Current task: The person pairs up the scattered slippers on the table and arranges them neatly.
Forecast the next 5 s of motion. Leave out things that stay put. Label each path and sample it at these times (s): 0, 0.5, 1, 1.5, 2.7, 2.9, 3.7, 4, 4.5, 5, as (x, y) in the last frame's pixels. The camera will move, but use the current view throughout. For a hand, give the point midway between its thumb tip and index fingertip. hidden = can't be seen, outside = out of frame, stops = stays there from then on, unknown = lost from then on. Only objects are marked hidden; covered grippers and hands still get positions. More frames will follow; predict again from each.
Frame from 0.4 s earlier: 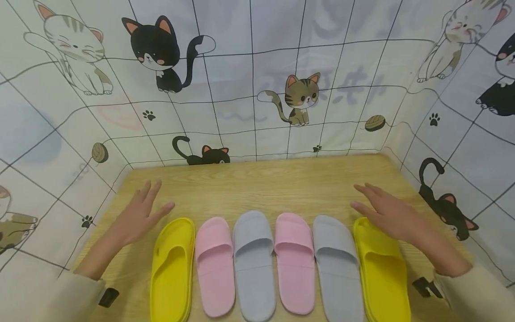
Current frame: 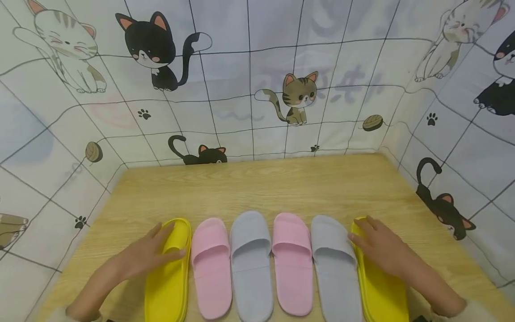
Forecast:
yellow slipper: (167, 271) (168, 270) (168, 269) (170, 267) (170, 267) (170, 265) (170, 265) (171, 265) (169, 264) (168, 256)
yellow slipper: (381, 271) (381, 271) (378, 256) (373, 233) (370, 218) (369, 214) (364, 195) (362, 189) (359, 182) (359, 181)
left hand: (180, 236) (180, 239) (181, 237) (182, 235) (187, 241) (187, 241) (186, 244) (187, 245) (185, 243) (185, 234)
right hand: (355, 229) (358, 231) (355, 215) (354, 199) (356, 201) (355, 198) (351, 181) (350, 176) (348, 169) (350, 170)

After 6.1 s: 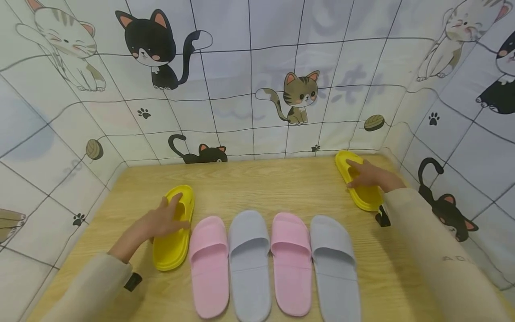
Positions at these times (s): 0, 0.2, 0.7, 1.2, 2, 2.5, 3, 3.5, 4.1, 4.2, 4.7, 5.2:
yellow slipper: (174, 228) (175, 222) (180, 208) (186, 197) (200, 188) (206, 187) (213, 187) (219, 187) (226, 187) (227, 187) (235, 186) (241, 186)
left hand: (188, 210) (190, 205) (194, 191) (198, 182) (211, 177) (217, 177) (225, 178) (230, 177) (238, 176) (239, 176) (247, 177) (253, 175)

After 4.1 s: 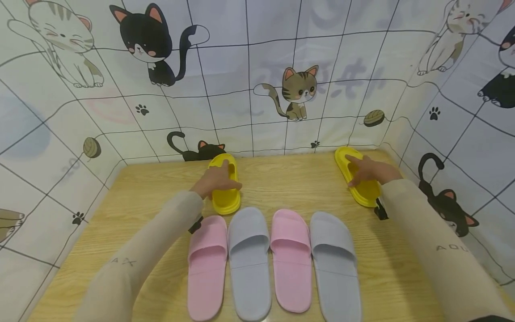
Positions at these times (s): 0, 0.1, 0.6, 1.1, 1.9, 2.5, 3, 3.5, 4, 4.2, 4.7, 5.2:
yellow slipper: (225, 184) (226, 184) (234, 184) (240, 183) (250, 182) (257, 182) (265, 181) (273, 181) (279, 181) (281, 181) (288, 181) (298, 182)
left hand: (237, 173) (238, 173) (246, 174) (252, 173) (262, 172) (270, 172) (278, 172) (286, 171) (292, 171) (293, 170) (295, 175) (304, 178)

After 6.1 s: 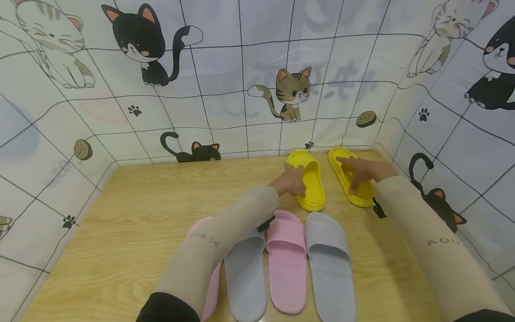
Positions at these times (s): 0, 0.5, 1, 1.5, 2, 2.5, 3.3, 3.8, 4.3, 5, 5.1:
yellow slipper: (307, 181) (316, 181) (319, 180) (320, 181) (328, 182) stops
gray slipper: (245, 267) (245, 267) (245, 267) (245, 267) (245, 267) (245, 267) (245, 267) (245, 267) (239, 266) (231, 263) (231, 262)
gray slipper: (330, 267) (330, 267) (330, 267) (330, 267) (330, 267) (330, 267) (330, 267) (330, 267) (326, 265) (319, 259) (318, 256)
left hand: (306, 180) (318, 183) (323, 185) (327, 188) (332, 190) (328, 182) (271, 185) (254, 231) (248, 236) (239, 232) (239, 231)

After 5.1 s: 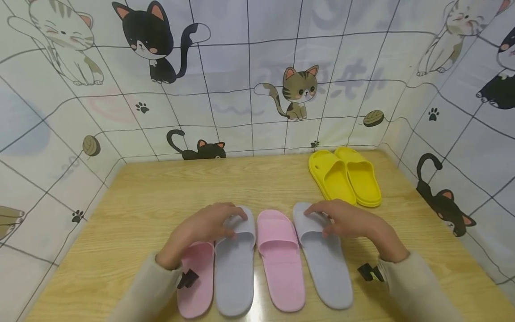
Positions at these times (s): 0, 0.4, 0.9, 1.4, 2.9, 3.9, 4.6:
gray slipper: (236, 259) (234, 252) (234, 253) (235, 252) (234, 236) (237, 215) (242, 198)
gray slipper: (323, 256) (318, 240) (319, 240) (318, 239) (313, 230) (306, 207) (302, 194)
left hand: (244, 229) (244, 224) (253, 238) (251, 259) (250, 247) (251, 222) (257, 204)
right hand: (317, 225) (315, 215) (311, 236) (312, 250) (308, 243) (301, 217) (297, 202)

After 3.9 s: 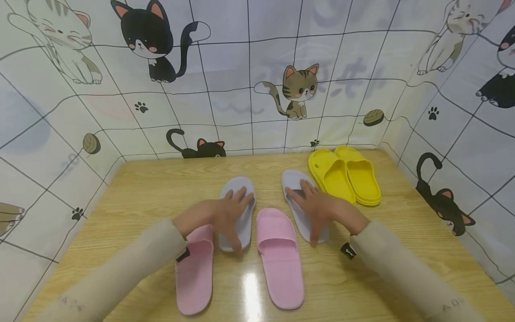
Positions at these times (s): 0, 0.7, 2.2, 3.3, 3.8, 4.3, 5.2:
gray slipper: (237, 214) (242, 198) (263, 181) stops
gray slipper: (306, 207) (302, 193) (299, 183) stops
left hand: (251, 221) (257, 203) (280, 185) (279, 182) (231, 200) (212, 230) (207, 235)
right hand: (301, 216) (297, 201) (293, 188) (293, 189) (280, 225) (276, 238) (267, 242)

